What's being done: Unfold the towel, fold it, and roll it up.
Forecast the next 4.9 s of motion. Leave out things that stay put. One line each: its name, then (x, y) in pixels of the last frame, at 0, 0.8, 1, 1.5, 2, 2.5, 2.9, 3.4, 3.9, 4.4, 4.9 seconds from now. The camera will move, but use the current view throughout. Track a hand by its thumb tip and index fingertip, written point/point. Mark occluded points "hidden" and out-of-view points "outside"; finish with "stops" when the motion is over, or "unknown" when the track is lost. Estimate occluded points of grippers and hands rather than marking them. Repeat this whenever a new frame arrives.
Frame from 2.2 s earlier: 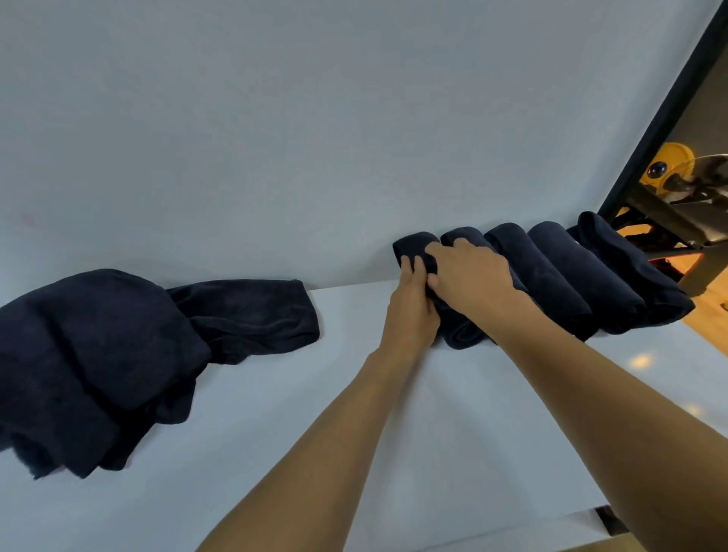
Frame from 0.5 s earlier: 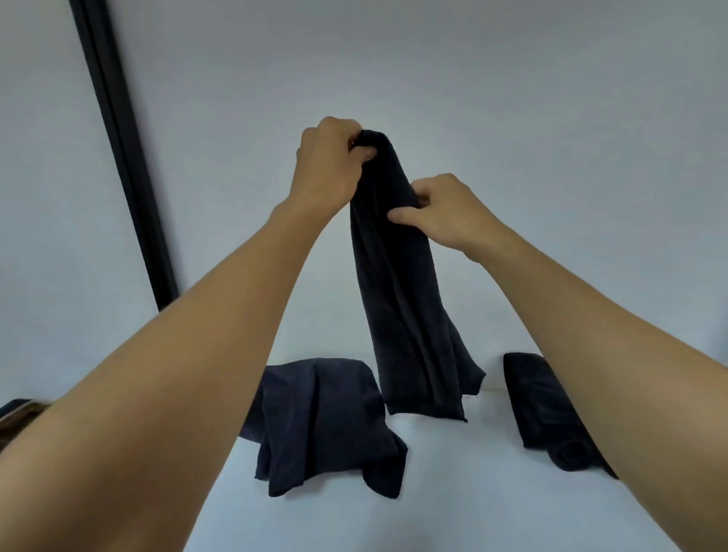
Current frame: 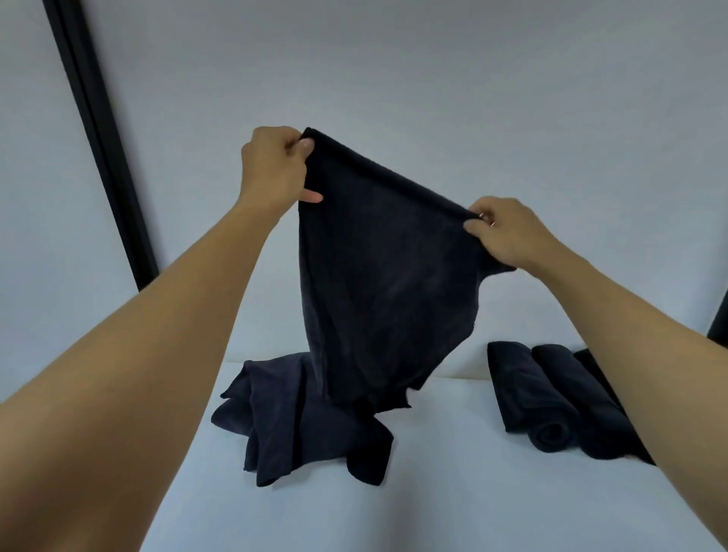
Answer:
dark navy towel: (384, 273) (448, 393) (448, 393) (448, 393) (455, 405) (420, 368) (393, 304) (420, 314) (399, 343) (419, 385) (413, 406)
dark navy towel: (301, 419) (296, 398) (263, 403) (174, 409) (180, 400) stops
dark navy towel: (230, 417) (233, 414) (196, 418) (99, 426) stops
left hand: (307, 143)/(304, 166) (364, 419)/(355, 372) (313, 417)/(317, 378) (243, 404)/(252, 390) (386, 384)/(374, 391) (382, 278)/(384, 283) (351, 233)/(352, 245) (310, 267)/(309, 278) (362, 241)/(370, 241) (395, 281)/(381, 269) (373, 382)/(370, 391)
right hand: (471, 220)/(463, 221) (376, 364)/(372, 363) (320, 395)/(328, 392) (266, 392)/(260, 385) (399, 394)/(394, 385) (400, 236)/(408, 239) (431, 190)/(445, 188) (511, 194)/(507, 196) (390, 237)/(386, 235) (414, 246)/(397, 253) (386, 390)/(377, 368)

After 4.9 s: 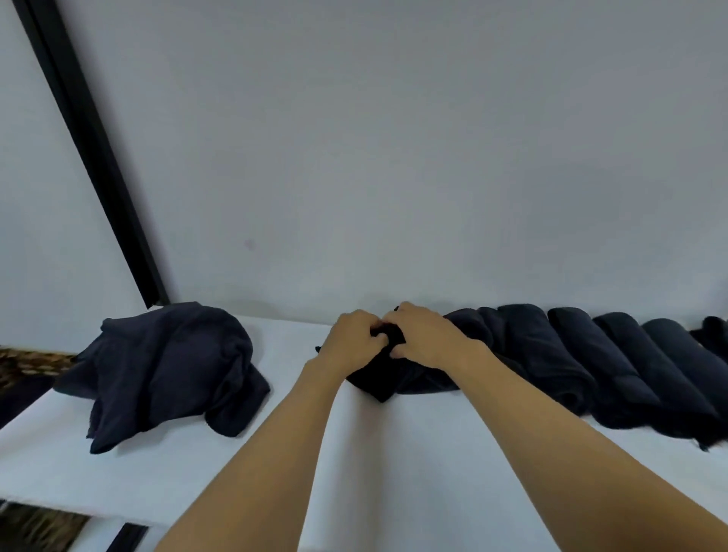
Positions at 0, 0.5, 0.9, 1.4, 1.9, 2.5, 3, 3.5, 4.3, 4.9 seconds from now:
dark navy towel: (423, 370) (414, 303) (450, 209) outside (301, 18) (352, 419) (379, 399) (353, 431) (344, 516) outside
left hand: (377, 341)/(374, 351) (393, 266)/(388, 264) (314, 129)/(306, 148) outside outside (262, 278)/(257, 290) (315, 338)/(304, 315) (254, 446)/(242, 436) (202, 539)/(191, 540) (174, 397)/(194, 374)
right hand: (391, 349)/(382, 325) (445, 149)/(475, 183) (563, 63)/(569, 77) outside outside (500, 300)/(517, 314) (448, 350)/(457, 316) (469, 483)/(492, 493) (551, 536)/outside (626, 439)/(599, 464)

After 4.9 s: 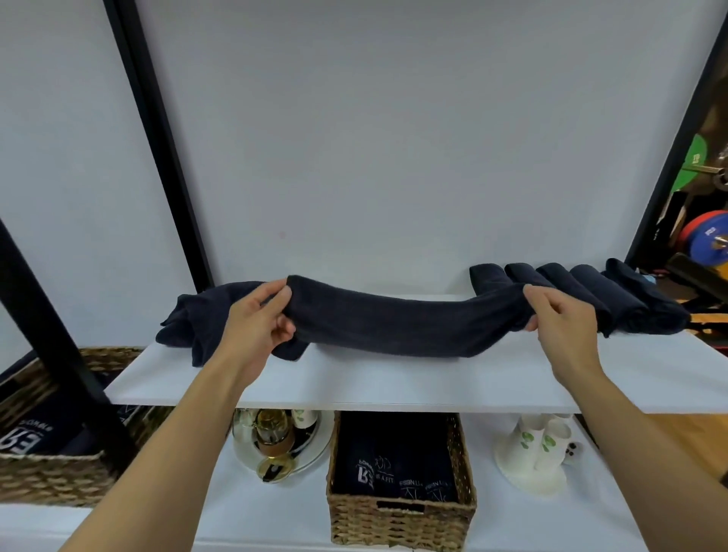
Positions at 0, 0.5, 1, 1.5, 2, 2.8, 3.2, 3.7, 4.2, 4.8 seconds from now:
dark navy towel: (404, 324) (406, 310) (400, 272) (408, 246) (392, 226) (398, 357) (391, 341) (390, 341) (413, 340) (414, 350)
left hand: (289, 293)/(295, 285) (297, 264)/(295, 243) (283, 159)/(281, 147) (283, 157)/(284, 146) (287, 123)/(288, 127) (292, 338)/(300, 339) (317, 302)/(320, 304) (370, 323)/(358, 308) (325, 309)/(351, 300) (383, 421)/(410, 397)
right hand: (529, 288)/(519, 305) (523, 263)/(523, 256) (505, 161)/(499, 134) (530, 143)/(532, 128) (499, 132)/(502, 130) (503, 341)/(503, 341) (463, 303)/(464, 303) (408, 320)/(408, 306) (454, 335)/(464, 322) (455, 374)/(474, 347)

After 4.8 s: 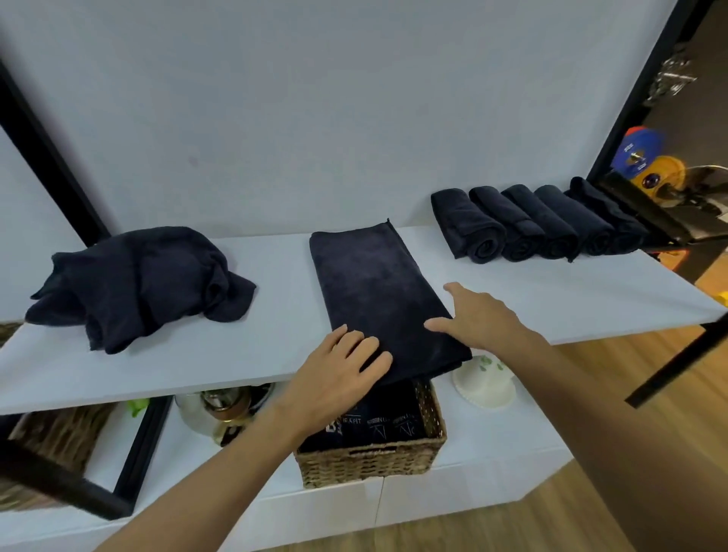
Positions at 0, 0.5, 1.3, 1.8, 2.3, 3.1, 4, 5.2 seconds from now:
dark navy towel: (381, 298) (376, 285) (372, 293) (369, 280) (368, 274) (365, 257) (359, 240) (430, 223)
left hand: (351, 382)/(381, 353) (350, 326)/(355, 320) (342, 321)/(335, 315) (330, 299)/(335, 302) (346, 326)/(334, 302) (340, 289)/(326, 263) (347, 242)/(330, 233) (435, 230)/(431, 211)
right hand: (429, 320)/(446, 287) (433, 332)/(415, 318) (416, 354)/(414, 334) (405, 292)/(402, 285) (401, 299)/(394, 290) (390, 263)/(383, 256) (365, 233)/(368, 232) (435, 215)/(437, 213)

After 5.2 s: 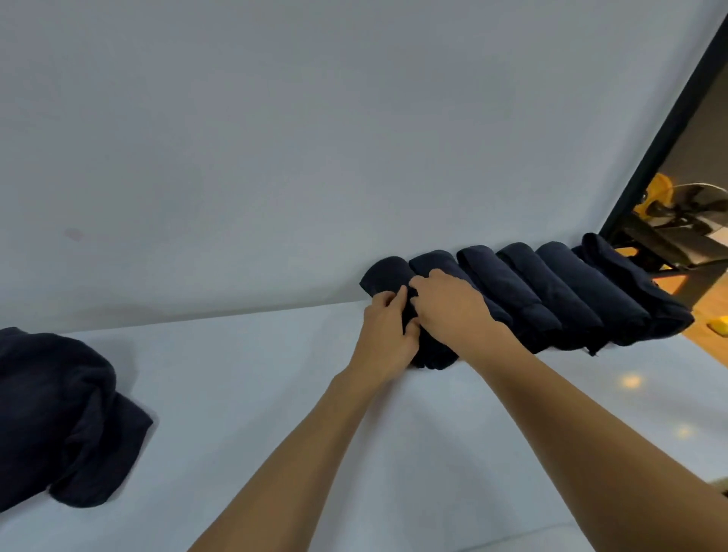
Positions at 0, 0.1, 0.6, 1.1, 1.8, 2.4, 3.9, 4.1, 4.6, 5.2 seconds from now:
dark navy towel: (59, 415) (59, 415) (59, 415) outside (30, 315) (114, 208) outside (16, 135) outside hidden
left hand: (414, 318)/(408, 288) (413, 319)/(405, 288) (307, 360)/(308, 336) (76, 463)/(82, 459) outside unknown
right hand: (414, 297)/(417, 290) (411, 298)/(424, 298) (317, 337)/(302, 311) (113, 448)/(110, 444) outside outside (160, 150)/(169, 203) outside unknown

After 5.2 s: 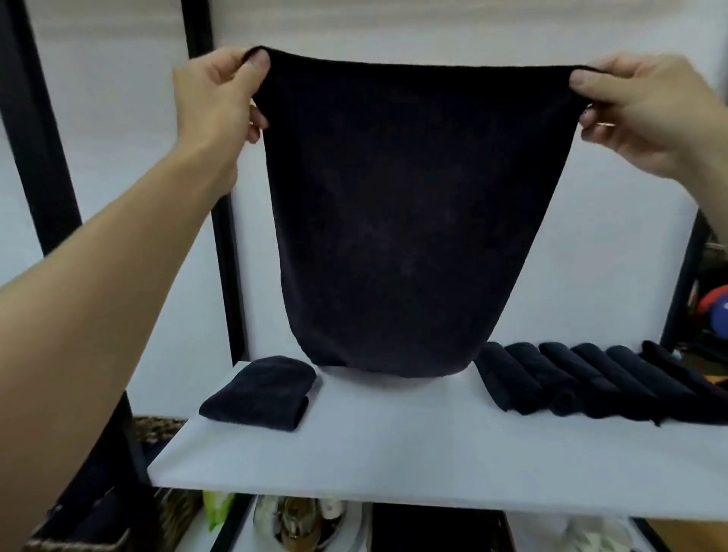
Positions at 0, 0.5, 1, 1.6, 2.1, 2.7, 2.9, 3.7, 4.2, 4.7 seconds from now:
dark navy towel: (407, 216) (383, 457) (379, 437) (380, 434) (383, 395) (400, 319) (402, 424) (398, 429) (401, 428) (407, 424)
left hand: (265, 56)/(277, 66) (303, 400)/(293, 410) (319, 347)/(315, 358) (334, 354)/(330, 353) (332, 314)/(325, 310) (319, 290)/(308, 284) (311, 412)/(305, 402) (360, 385)/(355, 375) (376, 461)/(375, 435) (415, 472)/(412, 456)
right hand: (571, 75)/(571, 80) (470, 410)/(477, 419) (440, 357)/(443, 362) (434, 365)/(442, 366) (441, 321)/(444, 324) (495, 297)/(488, 289) (507, 437)/(508, 436) (427, 395)/(428, 374) (426, 397)/(438, 394) (445, 445)/(458, 424)

